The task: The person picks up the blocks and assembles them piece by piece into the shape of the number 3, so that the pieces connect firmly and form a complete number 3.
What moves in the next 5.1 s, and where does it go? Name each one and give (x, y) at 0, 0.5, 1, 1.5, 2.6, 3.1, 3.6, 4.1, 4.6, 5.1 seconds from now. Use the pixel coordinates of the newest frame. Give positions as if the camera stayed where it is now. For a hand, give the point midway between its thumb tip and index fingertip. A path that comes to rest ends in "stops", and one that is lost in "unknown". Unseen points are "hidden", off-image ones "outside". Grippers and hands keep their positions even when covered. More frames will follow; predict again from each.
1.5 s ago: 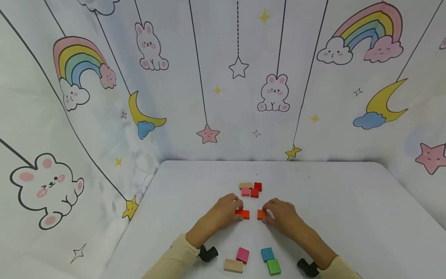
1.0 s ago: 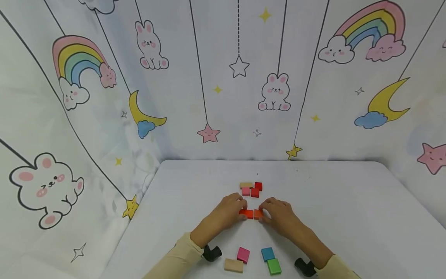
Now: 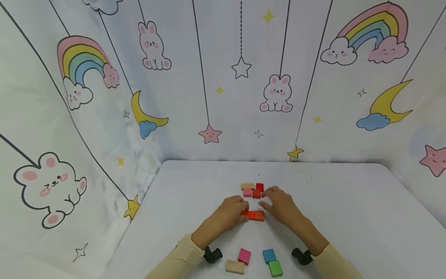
square red block: (256, 194) (256, 194) (256, 194) (259, 199) (262, 206) stops
right hand: (263, 203) (259, 192) (259, 194) (262, 199) (265, 208) (265, 209) (267, 190) (266, 187) (265, 190) (265, 194)

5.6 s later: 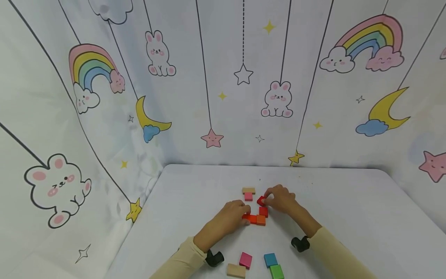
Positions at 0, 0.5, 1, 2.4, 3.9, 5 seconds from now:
long natural wood block: (249, 190) (249, 190) (249, 190) (247, 190) (248, 198) (247, 200)
right hand: (266, 202) (266, 204) (265, 202) (248, 190) (252, 200) (247, 195)

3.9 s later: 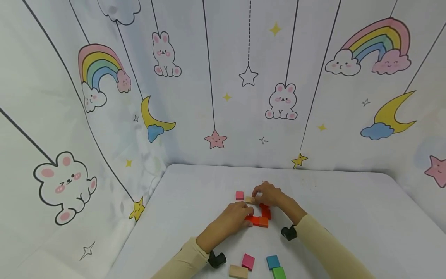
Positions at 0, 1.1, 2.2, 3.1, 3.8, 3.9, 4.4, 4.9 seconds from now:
right hand: (255, 201) (250, 196) (245, 199) (245, 202) (249, 198) (252, 199) (270, 234) (275, 252)

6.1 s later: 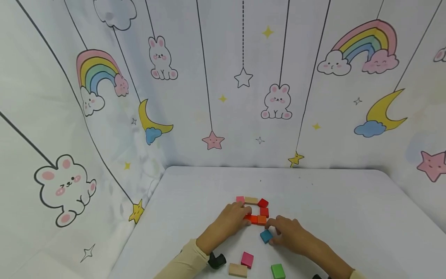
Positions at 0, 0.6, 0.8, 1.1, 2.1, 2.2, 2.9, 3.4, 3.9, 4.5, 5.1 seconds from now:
square green block: (278, 271) (278, 271) (278, 271) (278, 271) (278, 271) (277, 271) (273, 255) (271, 249) (269, 249) (268, 249) (267, 242)
right hand: (270, 239) (269, 235) (269, 235) (269, 234) (276, 263) (278, 269) (276, 262) (273, 256) (273, 258) (271, 256) (271, 250)

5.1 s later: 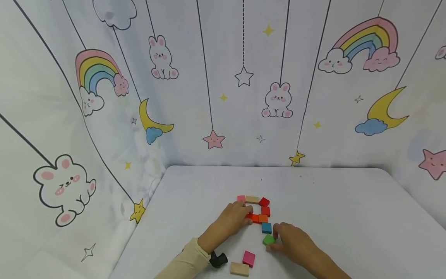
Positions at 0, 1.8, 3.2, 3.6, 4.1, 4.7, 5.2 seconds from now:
square magenta block: (249, 259) hidden (234, 251) stops
long natural wood block: (240, 269) (240, 269) (246, 255) (248, 249) (249, 246) stops

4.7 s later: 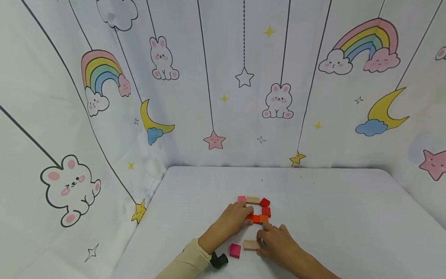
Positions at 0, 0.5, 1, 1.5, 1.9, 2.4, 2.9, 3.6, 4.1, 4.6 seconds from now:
square magenta block: (235, 250) (235, 250) (235, 250) (235, 250) (235, 250) (235, 250) (236, 247) (238, 242) stops
right hand: (260, 251) (262, 252) (262, 250) (263, 250) (262, 249) (243, 256) (241, 254) (243, 249) stops

